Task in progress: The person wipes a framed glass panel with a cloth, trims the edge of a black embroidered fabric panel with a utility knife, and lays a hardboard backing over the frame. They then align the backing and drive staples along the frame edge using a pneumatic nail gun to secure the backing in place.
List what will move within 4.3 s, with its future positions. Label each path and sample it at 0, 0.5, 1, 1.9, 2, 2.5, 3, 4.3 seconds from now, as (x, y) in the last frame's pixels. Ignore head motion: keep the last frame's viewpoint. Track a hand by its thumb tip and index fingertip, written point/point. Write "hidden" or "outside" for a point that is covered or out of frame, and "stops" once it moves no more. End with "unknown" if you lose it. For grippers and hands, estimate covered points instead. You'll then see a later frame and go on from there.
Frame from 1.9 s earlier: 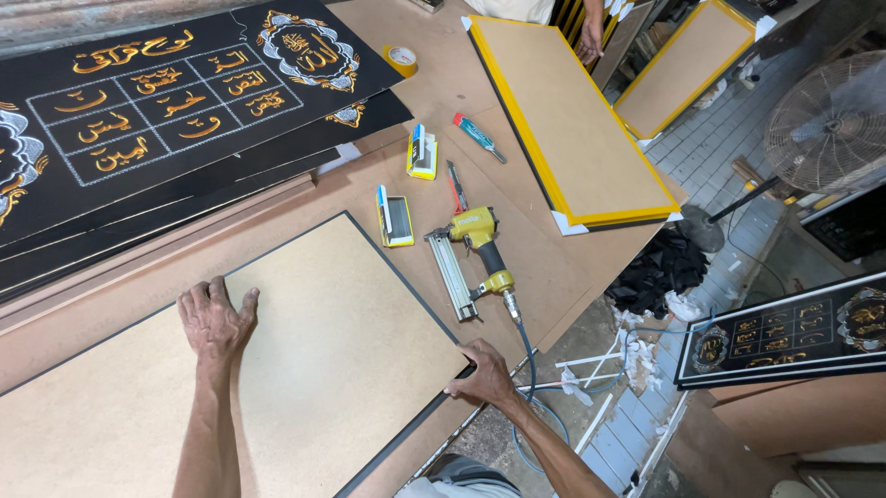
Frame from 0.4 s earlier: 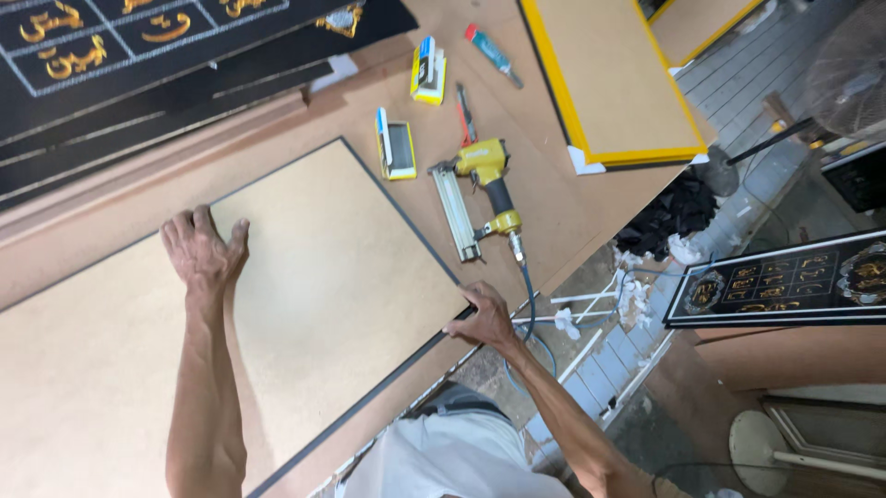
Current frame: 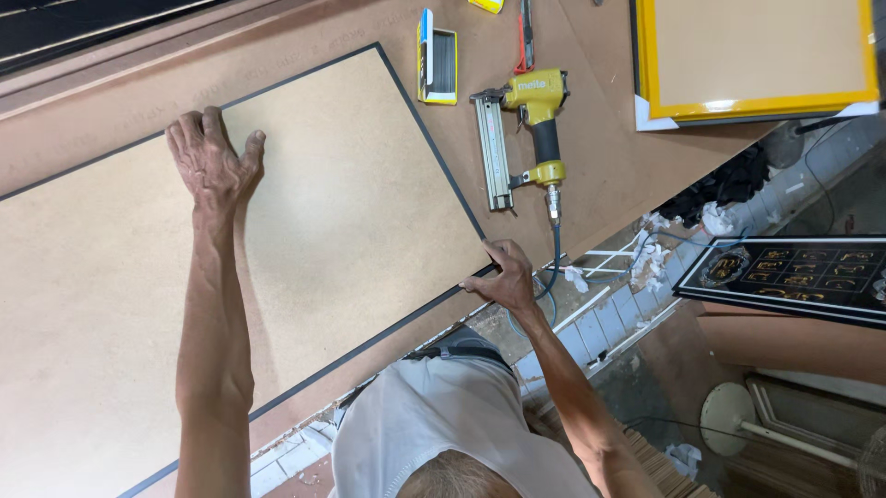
yellow pneumatic nail gun: (536, 122) (536, 122) (538, 125) (517, 176) (535, 204) (538, 270) (531, 270) (475, 164)
large hardboard backing sheet: (173, 284) (165, 298) (281, 302) stops
left hand: (262, 138)/(218, 120) (263, 145)/(216, 128) (448, 213)/(448, 186) (443, 176)/(428, 155) (452, 190)/(432, 159) (474, 240)/(458, 200) (476, 237)/(460, 196) (408, 102)/(400, 87)
right hand: (465, 285)/(484, 244) (471, 292)/(486, 248) (538, 151)/(542, 142) (528, 223)/(527, 203) (555, 249)/(554, 227) (581, 285)/(557, 255) (582, 282)/(551, 255) (526, 182)/(507, 152)

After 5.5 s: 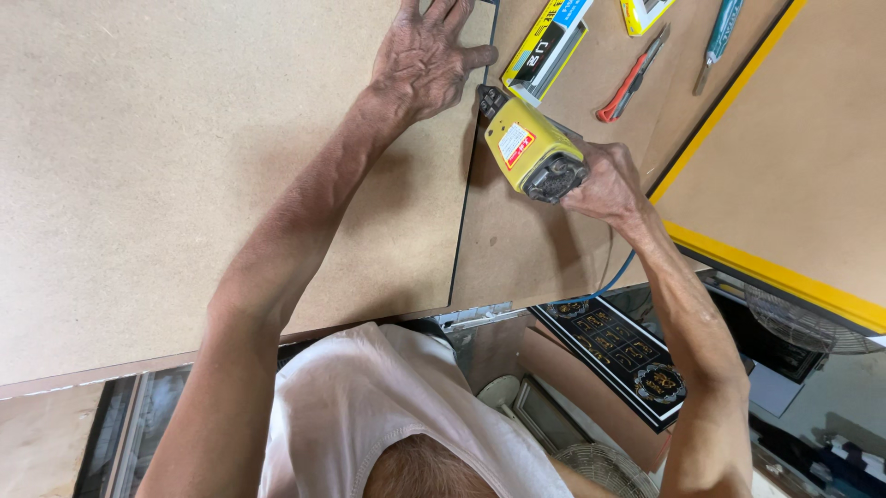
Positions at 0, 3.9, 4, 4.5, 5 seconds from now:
yellow pneumatic nail gun: (534, 149) (518, 46) (535, 52) (549, 69) (542, 58)
left hand: (460, 60)/(487, 55) outside outside outside outside
right hand: (548, 180)/(552, 131) (485, 100)/(496, 66) (501, 108)/(514, 78) (516, 116)/(534, 95) (510, 110)/(521, 83)

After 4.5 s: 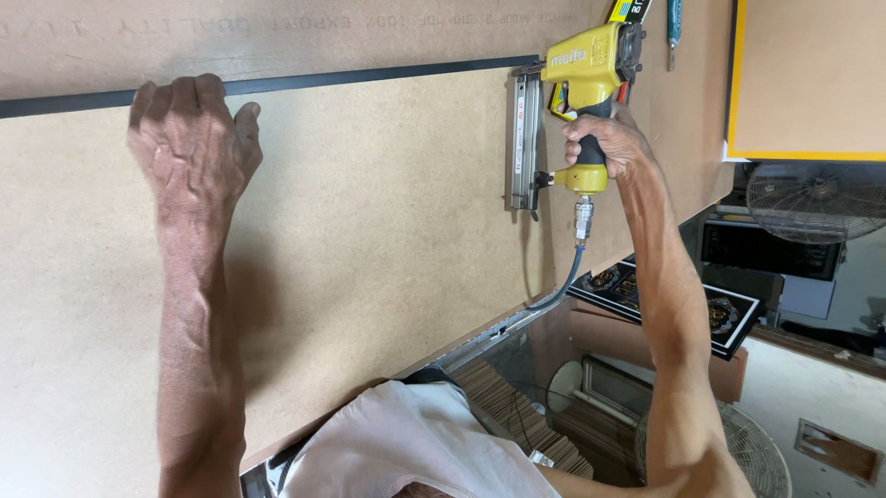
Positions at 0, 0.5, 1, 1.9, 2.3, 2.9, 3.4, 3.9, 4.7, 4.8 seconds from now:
yellow pneumatic nail gun: (584, 94) (579, 89) (561, 97) (484, 94) (485, 99) (345, 112) (254, 106) (260, 105) outside outside
left hand: (245, 111)/(204, 103) (248, 114)/(205, 104) (250, 115)/(213, 93) (268, 117)/(227, 89) (267, 116)/(231, 87) outside outside outside outside outside
right hand: (571, 131)/(575, 113) (566, 128)/(566, 109) (551, 138)/(544, 113) (481, 149)/(467, 117) (480, 153)/(471, 124) (354, 174)/(339, 137) (268, 175)/(254, 134) (272, 173)/(263, 133) outside outside

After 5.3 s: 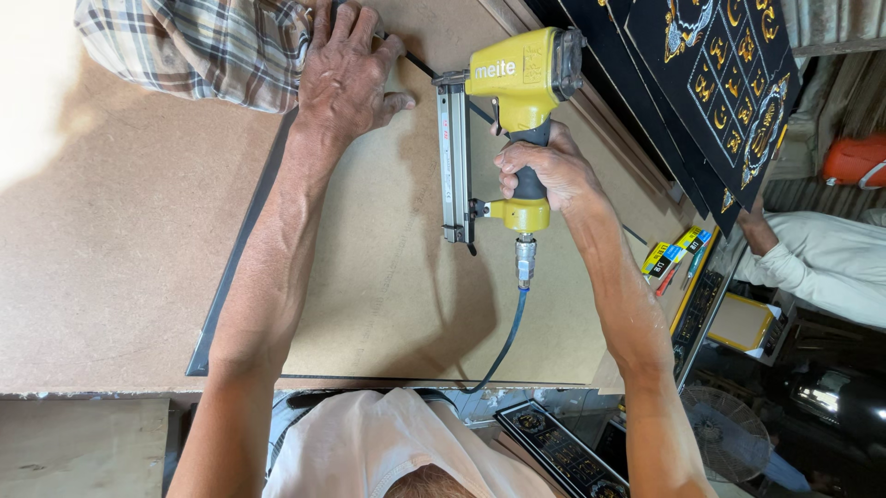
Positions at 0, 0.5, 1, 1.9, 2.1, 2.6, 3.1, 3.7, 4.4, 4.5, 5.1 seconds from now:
yellow pneumatic nail gun: (518, 113) (474, 103) (430, 81) (398, 160) (399, 158) (395, 158) (346, 267) (364, 288) (455, 363) (451, 368) (393, 372)
plaid cloth: (197, 44) (114, 31) (154, 95) (154, 95) (154, 95) (154, 95) (154, 95) hidden hidden hidden hidden
left hand: (409, 104)/(398, 48) (321, 128)/(265, 31) (322, 168)/(301, 120) (308, 212)/(280, 164) (309, 211)/(282, 164) (309, 207)/(281, 161) (259, 303)/(230, 271) (257, 297)/(230, 265) (266, 321)/(230, 256) (269, 318)/(269, 265) (281, 324)/(300, 292)
right hand: (504, 162)/(497, 133) (472, 161)/(457, 123) (432, 139)/(418, 99) (404, 214)/(390, 175) (403, 214)/(390, 173) (401, 217)/(387, 177) (362, 321)/(344, 279) (382, 341)/(365, 299) (454, 404)/(446, 373) (451, 408)/(441, 374) (386, 423)/(382, 379)

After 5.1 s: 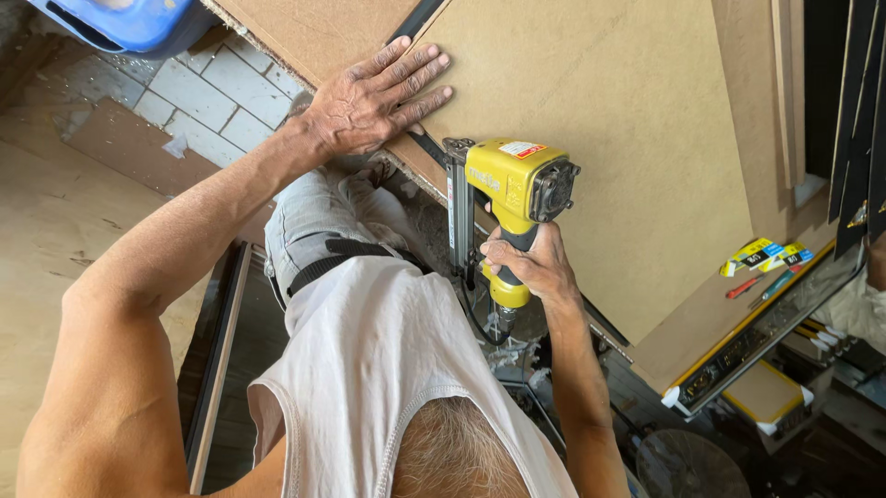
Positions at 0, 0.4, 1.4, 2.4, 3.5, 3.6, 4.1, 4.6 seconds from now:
yellow pneumatic nail gun: (509, 205) (506, 214) (531, 267) (548, 302) (551, 301) (562, 317) (601, 359) (602, 344)
left hand: (413, 121)/(452, 85) (420, 127)/(455, 89) (420, 142)/(449, 93) (480, 222)/(518, 188) (484, 223)/(523, 188) (486, 222)/(525, 188) (529, 269)/(562, 242) (535, 277)/(570, 255)
right hand: (487, 250)/(490, 213) (477, 253)/(484, 220) (502, 296)/(511, 266) (527, 328)/(531, 301) (525, 330)/(531, 304) (539, 343)/(545, 316) (581, 382)/(585, 359) (585, 370)/(586, 344)

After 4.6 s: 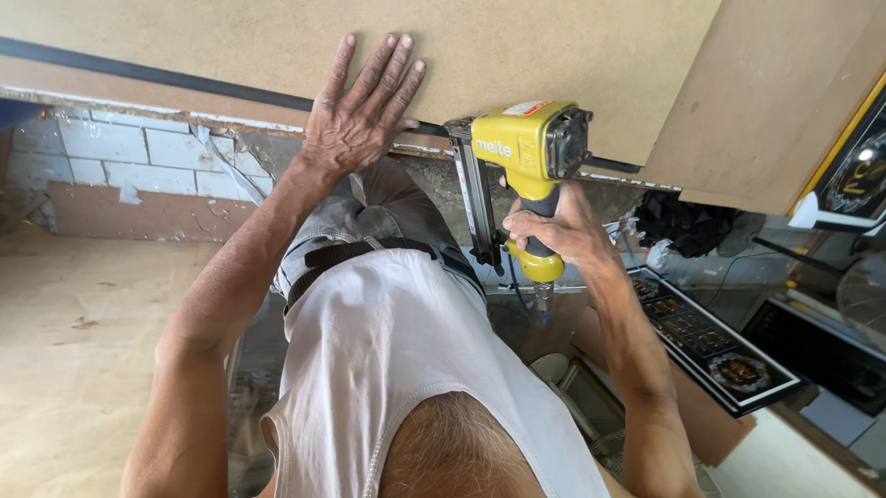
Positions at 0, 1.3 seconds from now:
yellow pneumatic nail gun: (523, 173) (660, 216)
left hand: (413, 128)/(419, 65) (461, 141)/(476, 84)
right hand: (505, 224)/(504, 185) (627, 249)/(634, 224)

